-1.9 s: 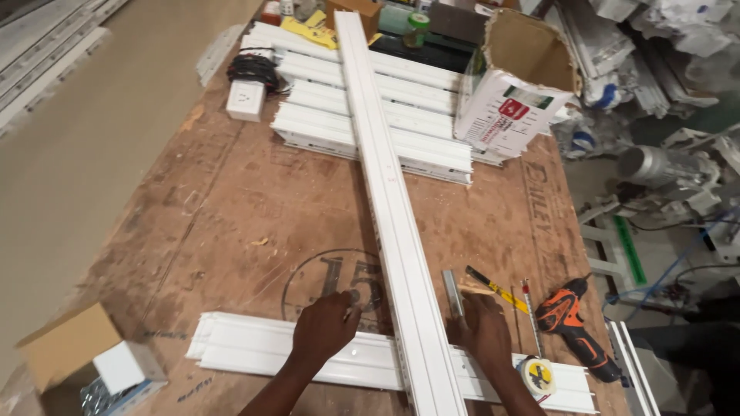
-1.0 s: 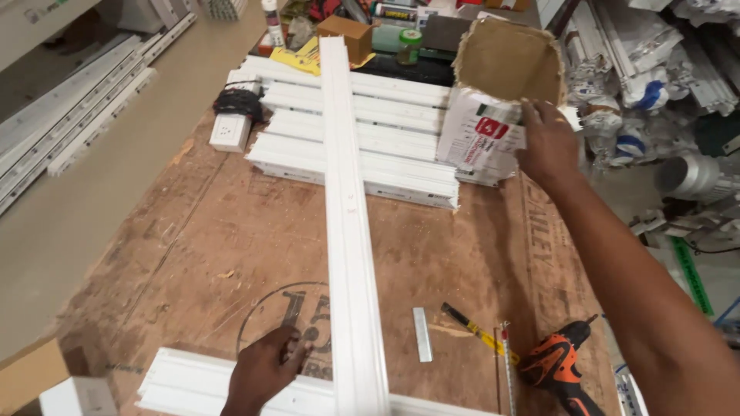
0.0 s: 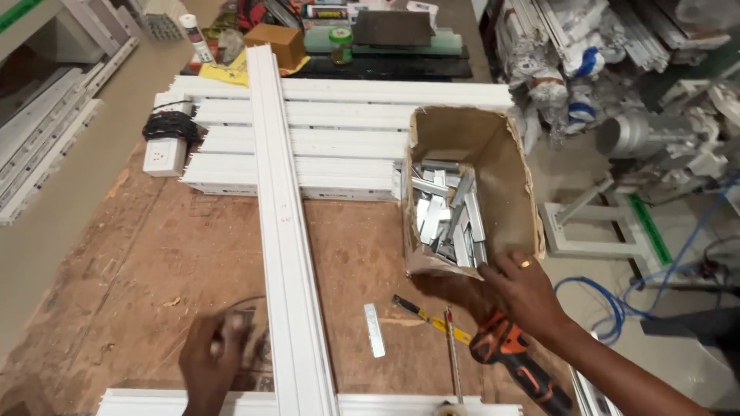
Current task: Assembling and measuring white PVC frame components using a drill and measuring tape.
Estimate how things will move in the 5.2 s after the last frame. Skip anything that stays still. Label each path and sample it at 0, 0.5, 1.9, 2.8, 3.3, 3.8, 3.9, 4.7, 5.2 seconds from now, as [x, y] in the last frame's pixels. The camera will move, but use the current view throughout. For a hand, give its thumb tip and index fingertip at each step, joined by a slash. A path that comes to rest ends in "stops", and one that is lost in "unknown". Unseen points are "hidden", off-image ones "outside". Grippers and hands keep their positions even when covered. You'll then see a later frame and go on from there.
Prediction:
open cardboard box with white printed sides: [468, 194] [474, 222] [489, 223] [496, 224] [498, 224] [501, 221] stops
left hand: [242, 324]/[237, 314] [435, 268]/[396, 232] [426, 292]/[404, 242] [431, 294]/[406, 245] [429, 295]/[406, 243] [432, 292]/[410, 243] [431, 293]/[411, 243] [438, 293]/[410, 244] [439, 289]/[410, 244]
right hand: [489, 286]/[478, 267] [464, 343]/[461, 309] [452, 212]/[466, 217] [430, 215]/[436, 187] [434, 216]/[441, 197] [468, 199]/[502, 183] [461, 199]/[514, 174] [450, 198]/[474, 166] [451, 206]/[473, 182]

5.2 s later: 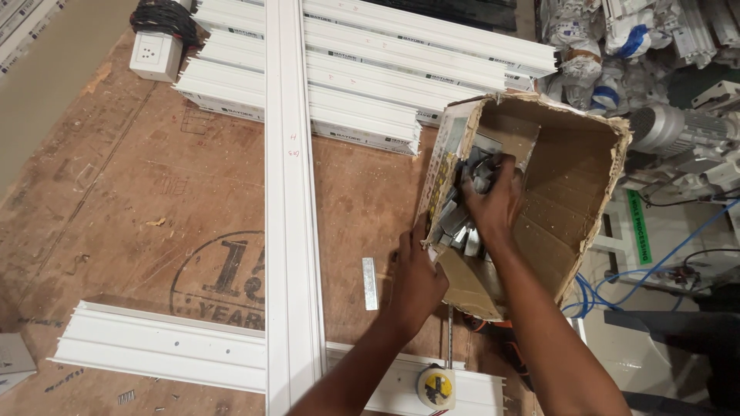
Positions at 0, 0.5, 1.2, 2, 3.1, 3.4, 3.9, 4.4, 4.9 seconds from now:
open cardboard box with white printed sides: [523, 205] [518, 201] [506, 165] [509, 172] [517, 192] stops
handful of short metal channels: [486, 173] [518, 168] [413, 294] [371, 280] stops
left hand: [440, 266]/[420, 214] [441, 252]/[419, 210] [437, 211]/[415, 188] [432, 227]/[414, 198] [430, 254]/[414, 210] stops
right hand: [468, 182]/[499, 160] [497, 169]/[540, 152] [405, 311]/[411, 275] [448, 317]/[439, 295] [437, 224]/[443, 194] [440, 223]/[444, 200] [445, 221]/[443, 192] [444, 229]/[436, 214] [444, 252]/[432, 231]

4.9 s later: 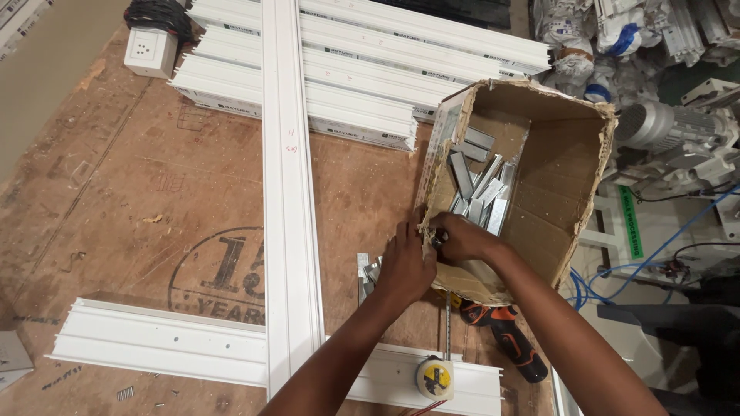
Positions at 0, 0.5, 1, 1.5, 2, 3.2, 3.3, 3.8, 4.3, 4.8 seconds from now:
open cardboard box with white printed sides: [518, 191] [518, 191] [517, 187] [507, 172] [509, 173] [532, 143] [533, 144] [529, 161] stops
small bunch of short metal channels: hidden hidden [451, 230] [452, 339] [398, 262] stops
short metal channel insert: hidden hidden hidden hidden hidden hidden hidden hidden [374, 293] [398, 345]
left hand: [430, 250]/[414, 208] [430, 250]/[415, 209] [432, 248]/[417, 205] [434, 236]/[413, 198] [430, 238]/[409, 196] [479, 169]/[470, 148] [483, 162]/[468, 150] [332, 229]/[321, 203] [324, 268]/[269, 221] [323, 261]/[269, 215]
right hand: [444, 249]/[432, 229] [437, 240]/[433, 224] [447, 239]/[449, 231] [474, 343]/[465, 327] [436, 324]/[428, 305] [488, 334]/[485, 325] [486, 333]/[483, 323] [416, 349]/[415, 332] [352, 326]/[368, 315] [404, 364]/[412, 349]

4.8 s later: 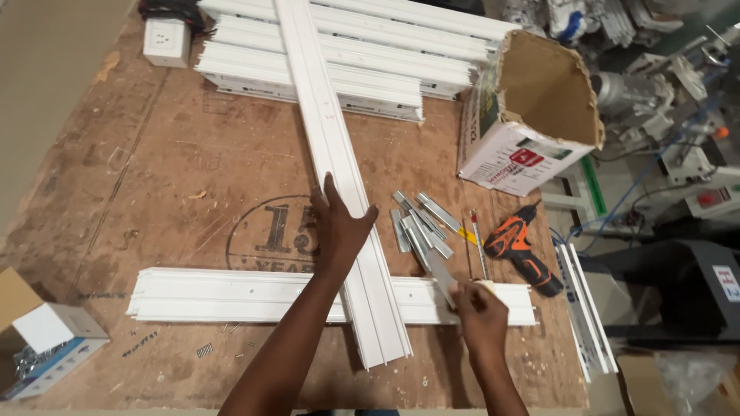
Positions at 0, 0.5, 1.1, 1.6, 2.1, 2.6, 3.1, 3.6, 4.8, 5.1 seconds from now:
tape measure with yellow label: [484, 290] [484, 290] [484, 290] [484, 290] [484, 290] [484, 290] [484, 290] [484, 290] [492, 335] outside
short metal channel insert: [444, 278] [449, 369] [433, 371] [434, 370] [424, 355] [417, 346] hidden hidden hidden hidden
left hand: [377, 209]/[325, 172] [382, 206]/[328, 170] [394, 200]/[344, 167] [391, 199]/[342, 167] [391, 202]/[343, 169] [391, 201]/[344, 168] [390, 202]/[343, 170] [389, 202]/[342, 171] [389, 204]/[342, 170] [404, 211]/[397, 168]
right hand: [454, 291]/[456, 281] [467, 396]/[465, 382] [451, 402]/[449, 385] [458, 400]/[451, 385] [435, 367]/[432, 351] [426, 354]/[424, 339] [423, 345]/[422, 340] [423, 343]/[423, 340] [496, 335]/[493, 314] outside/[500, 413]

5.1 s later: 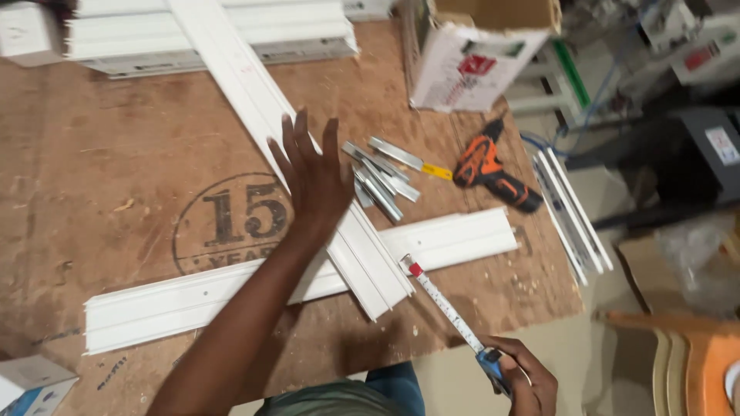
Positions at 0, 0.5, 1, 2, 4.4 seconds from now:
long white PVC profile: [237, 67] [243, 69] [243, 68] [245, 71] [248, 84]
tape measure with yellow label: [497, 370] outside [490, 415] [449, 352] hidden
left hand: [349, 164]/[325, 117] [362, 155]/[353, 136] [361, 155]/[353, 139] [358, 153]/[352, 139] [199, 373]/[198, 358]
right hand: [507, 359]/[487, 341] [493, 404]/[483, 392] [487, 402]/[479, 387] [455, 342]/[456, 326] unknown

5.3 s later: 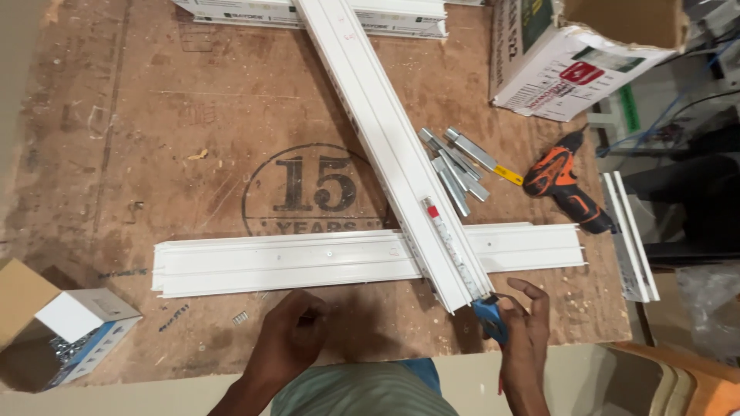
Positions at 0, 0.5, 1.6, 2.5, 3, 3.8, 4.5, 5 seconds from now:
tape measure with yellow label: [491, 320] [489, 316] [485, 316] [529, 256] [516, 251] stops
orange and black cordless drill: [563, 185] [563, 185] [563, 185] [563, 185] [547, 174] [570, 177] [509, 192] [506, 190]
left hand: [319, 320]/[322, 310] [350, 294]/[355, 285] [416, 185]/[425, 158] [416, 191]/[430, 154] [419, 193]/[432, 149] [421, 196]/[436, 152] [413, 194]/[433, 150] [412, 198]/[435, 158]
right hand: [504, 301]/[511, 283] [498, 297]/[510, 281] [492, 293]/[510, 279] [509, 251]/[551, 231] [547, 194]/[581, 155] [565, 188]/[591, 143] [488, 214]/[486, 164] [483, 209]/[477, 166]

